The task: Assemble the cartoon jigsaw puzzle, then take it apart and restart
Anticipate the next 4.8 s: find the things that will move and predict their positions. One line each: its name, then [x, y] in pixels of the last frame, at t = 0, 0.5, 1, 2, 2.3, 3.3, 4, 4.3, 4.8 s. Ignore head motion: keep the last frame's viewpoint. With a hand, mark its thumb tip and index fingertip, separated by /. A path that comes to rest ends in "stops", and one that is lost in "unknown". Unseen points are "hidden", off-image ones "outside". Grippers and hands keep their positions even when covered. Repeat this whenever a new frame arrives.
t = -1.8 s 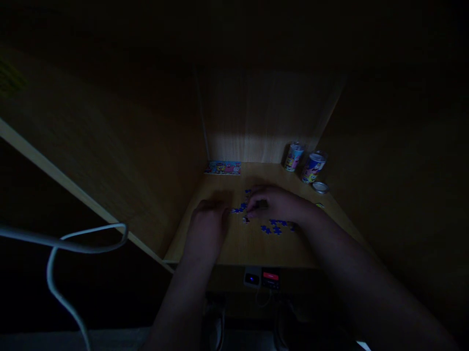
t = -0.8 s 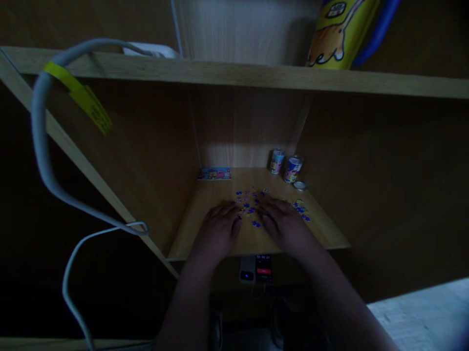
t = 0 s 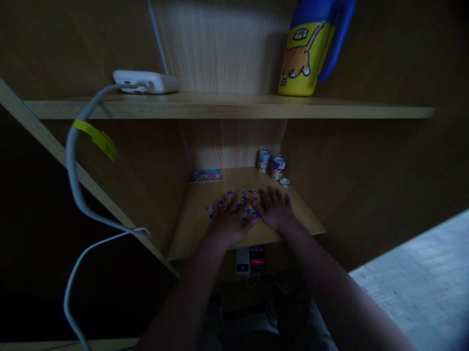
pile of small jigsaw pieces: [245, 201] [239, 204] [236, 205] [233, 194] [252, 188] [238, 191] [249, 189] [248, 184] [241, 190]
left hand: [255, 220]/[249, 201] [244, 217]/[227, 199] [245, 222]/[234, 205] [258, 208]/[253, 192] [244, 201]/[241, 192] [248, 220]/[237, 203] [249, 197]/[243, 185] [245, 193]/[242, 185] [240, 202]/[233, 191]
right hand: [254, 203]/[261, 190] [242, 196]/[247, 185] [243, 203]/[244, 187] [257, 184]/[255, 179] [243, 204]/[242, 190] [240, 187]/[245, 179] [257, 193]/[255, 183] [244, 197]/[251, 183] [245, 183]/[258, 175]

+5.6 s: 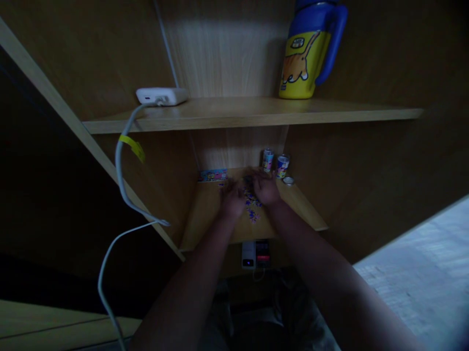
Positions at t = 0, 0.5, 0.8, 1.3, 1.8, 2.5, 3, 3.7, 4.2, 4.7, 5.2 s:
pile of small jigsaw pieces: [249, 195] [249, 184] [248, 183] [248, 183] [248, 179] [247, 180] [242, 185] [239, 184] [239, 186] [238, 188] [246, 185]
left hand: [246, 193]/[242, 184] [239, 197]/[235, 190] [240, 198]/[236, 191] [247, 191]/[245, 182] [247, 193]/[245, 185] [240, 195]/[236, 187] [243, 194]/[235, 185] [241, 195]/[232, 189] [245, 199]/[233, 190] [259, 211]/[243, 198] [246, 192]/[241, 185]
right hand: [253, 179]/[249, 173] [244, 193]/[245, 183] [249, 186]/[254, 179] [253, 178]/[251, 173] [248, 190]/[251, 181] [248, 190]/[255, 180] [244, 177]/[250, 170] [235, 177]/[239, 170] [234, 178]/[236, 173] [240, 182]/[242, 175] [251, 187]/[249, 182]

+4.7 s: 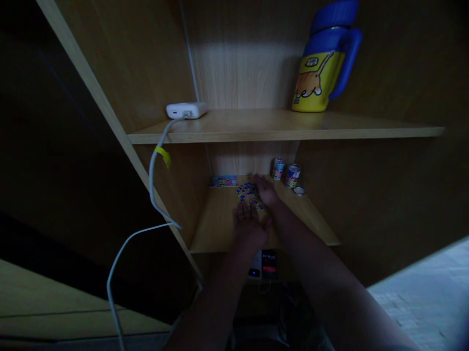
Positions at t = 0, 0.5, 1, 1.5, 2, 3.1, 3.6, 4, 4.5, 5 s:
pile of small jigsaw pieces: [248, 194] [256, 192] [256, 189] [256, 192] [261, 197] [254, 200] stops
left hand: [269, 219]/[253, 205] [256, 199]/[251, 192] [257, 183]/[255, 177] [258, 190]/[256, 183] [261, 201]/[258, 192] [238, 189]/[235, 184] [238, 189]/[235, 183] [235, 192]/[231, 185] [241, 213]/[238, 205] [248, 219]/[248, 209]
right hand: [250, 189]/[253, 182] [261, 195]/[260, 189] [250, 203]/[258, 190] [258, 192]/[261, 183] [263, 200]/[267, 190] [267, 197]/[264, 192] [268, 196]/[265, 194] [278, 191]/[273, 195] [280, 204]/[278, 204] [272, 223]/[263, 222]

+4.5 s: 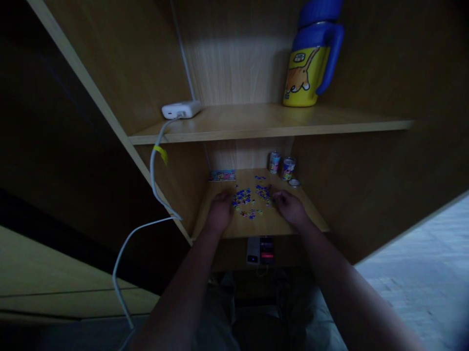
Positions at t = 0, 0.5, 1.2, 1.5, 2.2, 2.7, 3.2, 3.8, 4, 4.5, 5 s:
left hand: [238, 205]/[235, 197] [244, 210]/[244, 201] [245, 217]/[254, 211] [252, 218]/[253, 214] [260, 212]/[260, 213] [250, 213]/[261, 213] [253, 214]/[259, 215] [254, 212]/[259, 209] [253, 211]/[256, 213] [252, 211]/[258, 211] [250, 220]/[260, 214]
right hand: [274, 196]/[272, 195] [266, 213]/[258, 212] [280, 210]/[271, 198] [279, 208]/[269, 201] [273, 202]/[273, 203] [269, 204]/[265, 196] [274, 203]/[274, 203] [272, 207]/[266, 204] [270, 208]/[263, 197] [273, 206]/[267, 203] [274, 206]/[267, 203]

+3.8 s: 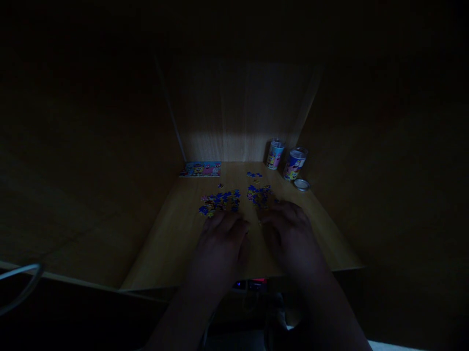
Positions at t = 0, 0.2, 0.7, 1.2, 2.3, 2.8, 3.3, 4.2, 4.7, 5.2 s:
small yellow and white jigsaw piece: hidden hidden hidden [262, 217] [257, 228] [254, 228] [251, 228] [250, 234] stops
left hand: [242, 236]/[252, 232] [241, 234]/[247, 237] [240, 234]/[250, 235] [236, 250]/[252, 241] [236, 248]/[248, 241] [240, 250]/[255, 236] [237, 243]/[244, 243] [241, 250]/[253, 244] [242, 252]/[254, 247] [243, 251]/[253, 250]
right hand: [272, 226]/[263, 220] [269, 228]/[259, 208] [275, 225]/[264, 219] [276, 225]/[265, 219] [263, 231]/[259, 230] [261, 240]/[246, 225] [260, 235]/[254, 226] [253, 241]/[256, 234] [253, 240]/[256, 235] [253, 241]/[252, 239]

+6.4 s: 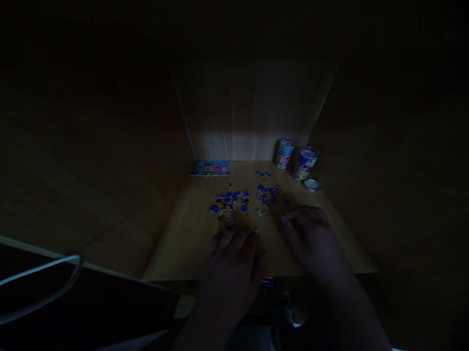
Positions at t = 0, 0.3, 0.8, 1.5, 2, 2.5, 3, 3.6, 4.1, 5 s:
small yellow jigsaw piece: hidden hidden hidden [262, 232] [263, 240] [254, 240] [249, 241] [252, 241] stops
left hand: [262, 252]/[261, 237] [257, 254]/[259, 238] [246, 248]/[251, 239] [237, 241]/[246, 231] [240, 250]/[253, 237] [237, 248]/[252, 232] [238, 251]/[253, 235] [237, 251]/[253, 239] [239, 252]/[255, 239] [238, 241]/[248, 233]
right hand: [284, 220]/[284, 224] [278, 222]/[274, 217] [260, 235]/[262, 229] [263, 240]/[263, 234] [266, 247]/[267, 241] [256, 248]/[259, 243] [253, 246]/[255, 246] [298, 216]/[295, 216] [322, 221]/[313, 210] [319, 220]/[312, 211]

